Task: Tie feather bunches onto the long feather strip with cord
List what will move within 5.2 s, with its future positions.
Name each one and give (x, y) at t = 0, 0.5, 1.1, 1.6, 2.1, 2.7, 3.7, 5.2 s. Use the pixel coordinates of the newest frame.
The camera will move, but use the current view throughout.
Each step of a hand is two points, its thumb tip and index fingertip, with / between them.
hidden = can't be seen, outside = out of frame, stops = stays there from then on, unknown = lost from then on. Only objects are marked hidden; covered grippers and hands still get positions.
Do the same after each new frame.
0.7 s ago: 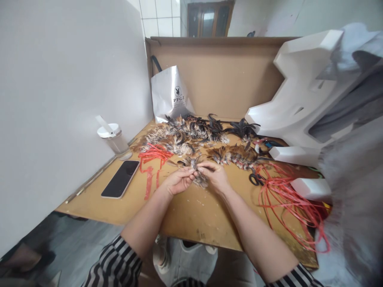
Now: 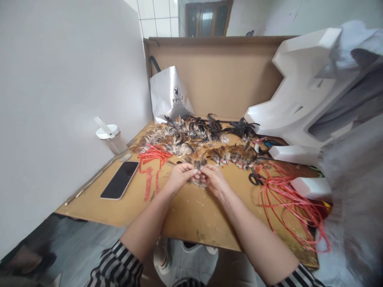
small bunch of brown feathers: (198, 166) (197, 166) (197, 166) (198, 167) (194, 162) (182, 156) (191, 161) (197, 168)
left hand: (198, 172)/(196, 172) (196, 171)/(197, 171) (199, 172)/(200, 174) (201, 175)/(202, 176) (194, 168)/(194, 169) (185, 161)/(185, 162) (192, 167)/(192, 168) (196, 172)/(197, 173)
right hand: (199, 167)/(202, 172) (198, 167)/(202, 172) (198, 168)/(199, 171) (198, 170)/(200, 172) (198, 169)/(199, 166) (195, 178)/(193, 181) (201, 169)/(204, 170) (200, 166)/(203, 171)

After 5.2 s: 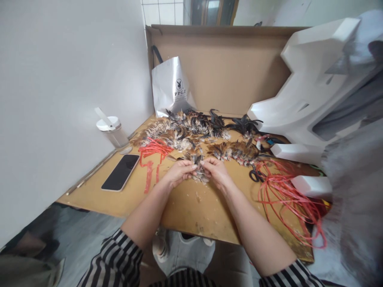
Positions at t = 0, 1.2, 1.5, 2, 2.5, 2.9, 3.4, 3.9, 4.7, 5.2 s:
small bunch of brown feathers: (198, 163) (197, 161) (197, 162) (198, 161) (197, 161) (196, 159) (197, 160) (197, 161) (197, 160) (185, 149)
left hand: (197, 167)/(198, 168) (197, 166)/(198, 168) (198, 168)/(199, 170) (198, 167)/(199, 168) (197, 168)/(198, 166) (196, 163)/(195, 165) (197, 165)/(198, 167) (198, 167)/(199, 169) (199, 168)/(200, 170) (186, 155)/(186, 156)

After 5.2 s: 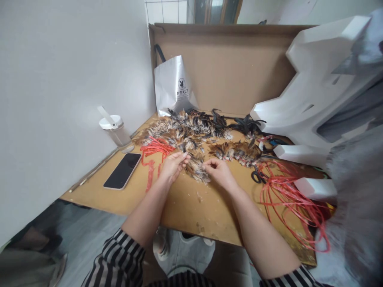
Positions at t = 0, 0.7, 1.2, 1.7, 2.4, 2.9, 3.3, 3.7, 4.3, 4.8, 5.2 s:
small bunch of brown feathers: (187, 149) (187, 152) (197, 161) (198, 161) (187, 150) (186, 150) (187, 150) (194, 156) (198, 160) stops
left hand: (188, 155)/(188, 156) (191, 157)/(191, 159) (199, 166)/(200, 167) (200, 166)/(201, 168) (190, 156)/(190, 158) (189, 156)/(189, 158) (189, 156)/(189, 158) (196, 163)/(197, 162) (198, 166)/(199, 165) stops

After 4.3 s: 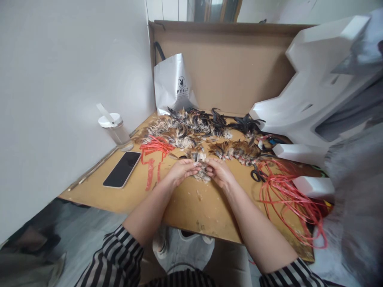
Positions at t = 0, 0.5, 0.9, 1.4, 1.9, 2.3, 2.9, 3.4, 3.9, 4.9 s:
small bunch of brown feathers: (198, 159) (198, 158) (198, 157) (199, 159) (200, 160) (200, 160) (189, 149) (189, 149) (194, 153) (200, 156)
left hand: (198, 164)/(200, 164) (198, 163)/(199, 163) (200, 163)/(198, 165) (200, 165)/(201, 166) (201, 165)/(201, 168) (201, 166)/(202, 169) (190, 155)/(191, 156) (190, 156)/(190, 155) (194, 158)/(196, 158) (198, 162)/(200, 163)
right hand: (205, 161)/(207, 164) (199, 163)/(199, 163) (201, 161)/(202, 165) (201, 161)/(203, 164) (201, 161)/(203, 163) (202, 161)/(204, 165) (203, 176)/(201, 173) (213, 155)/(211, 156) (199, 163)/(199, 163) (203, 161)/(204, 164)

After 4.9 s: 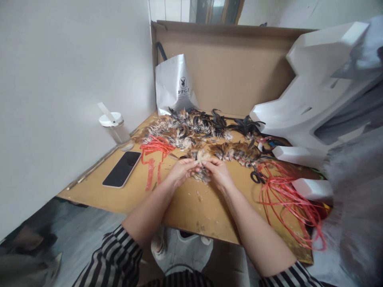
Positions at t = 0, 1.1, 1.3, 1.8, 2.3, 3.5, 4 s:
small bunch of brown feathers: (200, 157) (201, 160) (191, 150) (190, 150) (194, 154) (200, 159) (200, 159)
left hand: (199, 163)/(201, 164) (201, 164)/(200, 169) (193, 156)/(193, 159) (192, 156)/(191, 157) (195, 160)/(195, 159) (199, 163)/(199, 163) (199, 162)/(199, 165)
right hand: (203, 162)/(204, 165) (204, 161)/(204, 164) (204, 164)/(203, 164) (204, 171)/(202, 174) (207, 161)/(207, 163) (202, 162)/(204, 164) (202, 163)/(204, 164)

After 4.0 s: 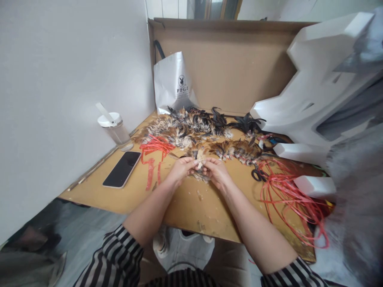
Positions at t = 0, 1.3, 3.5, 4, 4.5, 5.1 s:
small bunch of brown feathers: (200, 158) (200, 158) (191, 155) (194, 154) (185, 146) (187, 149)
left hand: (199, 161)/(199, 164) (202, 165)/(202, 168) (192, 158)/(193, 162) (191, 157)/(192, 161) (182, 152)/(182, 154) (187, 156)/(187, 158)

